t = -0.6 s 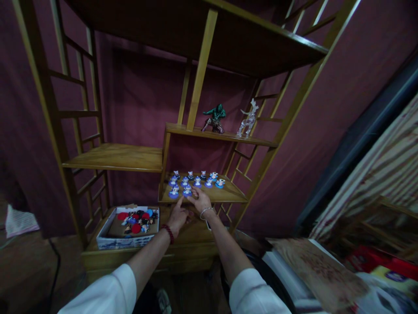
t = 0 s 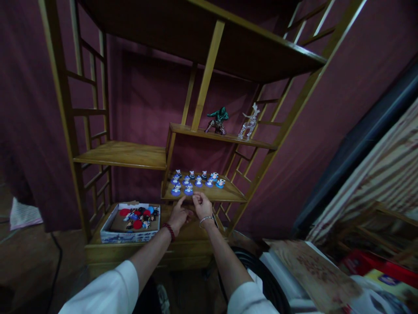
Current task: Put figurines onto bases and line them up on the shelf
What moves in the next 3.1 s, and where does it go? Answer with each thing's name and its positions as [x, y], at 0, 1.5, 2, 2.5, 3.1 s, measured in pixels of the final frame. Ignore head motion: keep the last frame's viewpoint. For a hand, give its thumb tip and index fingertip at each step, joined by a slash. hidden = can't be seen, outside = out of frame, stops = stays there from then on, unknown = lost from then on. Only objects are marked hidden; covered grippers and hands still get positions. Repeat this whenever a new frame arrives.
left hand: [188, 213]/[184, 198] [151, 228]/[154, 226] [136, 235]/[141, 227] [124, 230]/[126, 230] [127, 229]/[128, 231]
right hand: [195, 197]/[194, 195] [153, 225]/[148, 224] [149, 223]/[144, 223] stops

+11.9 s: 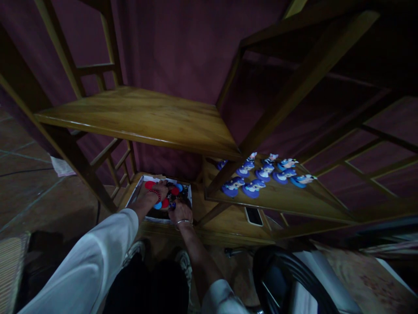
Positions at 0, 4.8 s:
left hand: [168, 192]/[174, 187] [159, 195]/[158, 193]

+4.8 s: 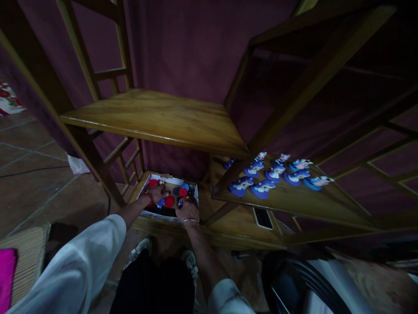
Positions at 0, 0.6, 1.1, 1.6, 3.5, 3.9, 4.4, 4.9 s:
round purple base: [160, 204] [161, 204] [160, 202] [162, 202] [159, 223] [156, 235] [156, 240] [157, 241]
small white and purple figurine: [180, 203] [180, 204] [180, 204] [182, 203] [176, 224] [175, 233] [174, 240] [173, 243]
left hand: [166, 193]/[165, 191] [163, 193]/[164, 191] [161, 192]/[162, 196] [164, 194]/[164, 196] [154, 216]/[155, 214] [151, 226]/[152, 223] [150, 233]/[152, 231] [151, 232]/[155, 232]
right hand: [179, 206]/[180, 203] [179, 206]/[180, 203] [178, 207]/[179, 203] [179, 205]/[179, 200] [179, 225]/[179, 215] [179, 234]/[179, 225] [177, 240]/[177, 229] [177, 243]/[177, 231]

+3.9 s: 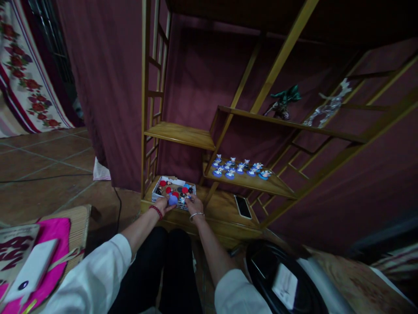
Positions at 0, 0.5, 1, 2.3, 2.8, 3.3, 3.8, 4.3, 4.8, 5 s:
left hand: [170, 194]/[170, 195] [169, 198]/[170, 198] [170, 197]/[172, 199] [180, 199]/[178, 199] [179, 200]/[178, 200] [176, 201]/[176, 199] stops

